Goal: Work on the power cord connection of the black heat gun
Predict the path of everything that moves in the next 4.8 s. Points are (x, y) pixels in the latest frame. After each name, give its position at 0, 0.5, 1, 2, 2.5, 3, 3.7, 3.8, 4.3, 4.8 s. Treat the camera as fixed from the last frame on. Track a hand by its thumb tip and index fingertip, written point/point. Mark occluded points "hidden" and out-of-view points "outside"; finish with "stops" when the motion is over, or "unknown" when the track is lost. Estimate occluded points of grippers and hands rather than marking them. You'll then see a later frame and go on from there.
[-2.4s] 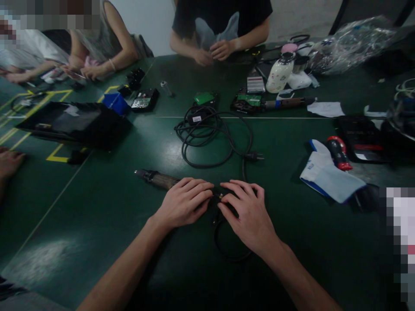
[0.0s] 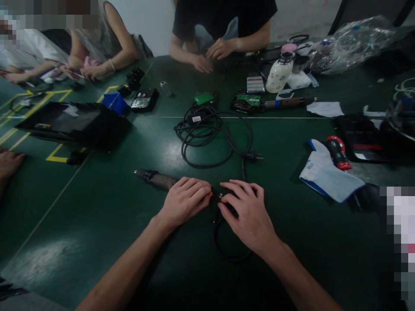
left hand: (209, 193)/(212, 191) (207, 201)/(214, 196) stops

